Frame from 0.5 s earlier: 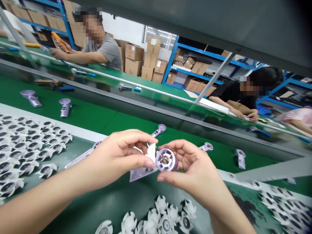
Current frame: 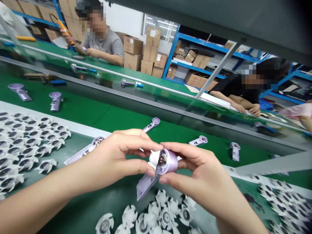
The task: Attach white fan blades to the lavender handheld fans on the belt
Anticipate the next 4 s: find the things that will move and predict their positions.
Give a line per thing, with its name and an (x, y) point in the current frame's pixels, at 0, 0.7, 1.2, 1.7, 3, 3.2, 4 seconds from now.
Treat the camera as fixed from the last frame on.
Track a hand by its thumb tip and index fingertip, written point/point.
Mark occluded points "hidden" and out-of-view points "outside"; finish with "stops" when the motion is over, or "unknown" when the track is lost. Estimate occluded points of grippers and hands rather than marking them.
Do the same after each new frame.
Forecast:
lavender handheld fan: (158, 170) (165, 129) (116, 114) stops
white fan blade: hidden hidden (135, 186) (138, 178) (157, 157) (150, 140) (152, 148)
lavender handheld fan: (198, 140) (198, 140) (198, 140) (198, 140) (198, 140) (198, 140) (156, 159)
left hand: (154, 170)/(166, 154) (141, 231)/(139, 209) (136, 194)/(140, 179) (141, 183)/(140, 179) (164, 169)/(161, 159) (155, 145)/(151, 139) (154, 161)/(154, 144)
right hand: (158, 179)/(158, 148) (168, 123)/(175, 121) (217, 184)/(213, 184) (212, 190)/(209, 195) (172, 180)/(159, 168) (165, 138)/(167, 123) (156, 167)/(163, 141)

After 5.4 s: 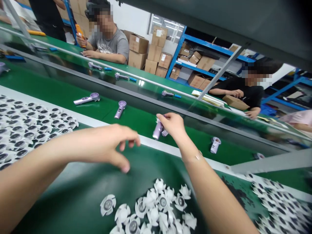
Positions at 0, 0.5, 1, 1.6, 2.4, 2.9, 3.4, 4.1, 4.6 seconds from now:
lavender handheld fan: (158, 129) (106, 105) stops
white fan blade: (108, 205) hidden hidden (143, 165) (123, 148) (117, 142) (136, 155) (138, 161) hidden
lavender handheld fan: (165, 133) (165, 133) (165, 133) (165, 133) (165, 133) (141, 135) (143, 164) (145, 171) (183, 134)
white fan blade: (122, 213) (122, 213) (122, 213) (122, 213) (122, 213) (122, 213) (122, 213) (122, 213) (124, 191)
right hand: (157, 116)/(160, 121) (211, 170)/(208, 172) (211, 187)/(210, 193) (152, 162)/(150, 165) (147, 126)/(150, 113) (145, 137)/(145, 130) (138, 168)/(133, 148) (141, 167)/(138, 143) (190, 134)/(192, 134)

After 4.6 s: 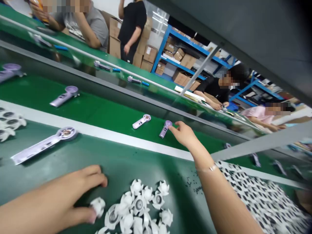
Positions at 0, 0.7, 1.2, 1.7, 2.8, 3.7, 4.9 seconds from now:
lavender handheld fan: (165, 129) (156, 126) stops
white fan blade: (92, 201) (97, 173) (111, 175) (103, 164) (95, 163) (101, 165) hidden
lavender handheld fan: (142, 121) (142, 121) (142, 121) (142, 121) (122, 158) (121, 164) (149, 124)
right hand: (170, 129)/(173, 129) (186, 179)/(183, 182) (125, 177)/(121, 182) (109, 175)/(91, 177) (113, 172)/(112, 145) (106, 174)/(94, 156) (188, 173)/(184, 174)

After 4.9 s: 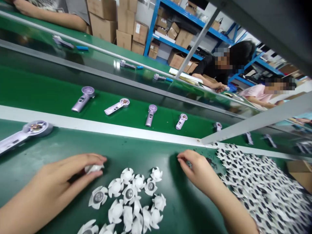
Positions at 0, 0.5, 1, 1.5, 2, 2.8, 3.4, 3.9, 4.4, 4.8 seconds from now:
white fan blade: hidden (92, 158) (89, 164) (87, 172) (65, 147) (38, 162) (45, 168) (54, 173) hidden hidden
lavender handheld fan: (117, 107) (117, 107) (117, 107) (117, 107) (117, 107) (101, 149) (112, 157) (117, 164) (151, 114) (143, 104)
white fan blade: (98, 197) (98, 197) (98, 197) (98, 197) (98, 197) (98, 197) (98, 197) (98, 197) (98, 197) (97, 182)
right hand: (181, 157)/(177, 159) (173, 157)/(170, 161) (96, 159)/(91, 166) (95, 166)/(90, 172) (89, 105)/(88, 87) (83, 160)/(75, 134) (74, 179)/(65, 149) (71, 186)/(58, 158) (138, 109)/(146, 109) (177, 151)/(174, 152)

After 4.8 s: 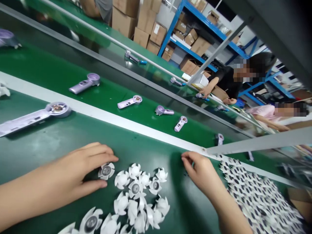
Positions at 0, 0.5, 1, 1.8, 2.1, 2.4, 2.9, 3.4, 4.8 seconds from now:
white fan blade: (106, 171) (107, 155) (100, 166) (70, 125) (51, 107) (50, 118) (72, 143) (81, 145) hidden
lavender handheld fan: (130, 101) (130, 101) (130, 101) (130, 101) (88, 86) (104, 113) (88, 152) (88, 147) (147, 108)
left hand: (103, 174)/(118, 164) (109, 163)/(116, 148) (102, 184)/(109, 151) (66, 122)/(78, 119) (32, 98)/(55, 94) (44, 126)/(49, 96) (72, 157)/(68, 132) (82, 152)/(85, 136) (108, 162)/(111, 152)
right hand: (184, 155)/(181, 156) (182, 162)/(180, 165) (109, 162)/(103, 168) (107, 106)/(103, 95) (99, 89)/(96, 75) (105, 114)/(113, 93) (88, 163)/(96, 127) (98, 156)/(73, 137) (168, 153)/(167, 157)

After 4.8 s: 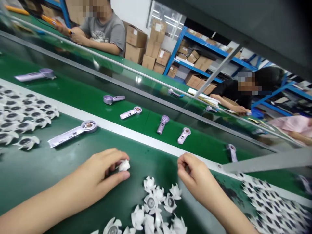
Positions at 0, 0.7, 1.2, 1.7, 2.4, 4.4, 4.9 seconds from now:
white fan blade: (124, 166) (116, 159) (101, 134) (84, 136) (106, 154) hidden hidden
lavender handheld fan: (131, 112) (131, 112) (131, 112) (109, 109) (120, 156) (160, 123) (160, 123)
white fan blade: hidden hidden hidden hidden hidden (91, 204) (119, 174)
left hand: (129, 171)/(131, 162) (121, 169)/(123, 149) (105, 138)/(106, 127) (81, 142)/(95, 125) (109, 167)/(113, 139) (96, 205)/(112, 187) (120, 190)/(124, 158)
right hand: (181, 166)/(180, 171) (129, 160)/(124, 165) (127, 122)/(121, 117) (117, 114)/(114, 97) (114, 169)/(114, 137) (204, 191)/(204, 193) (130, 175)/(126, 182)

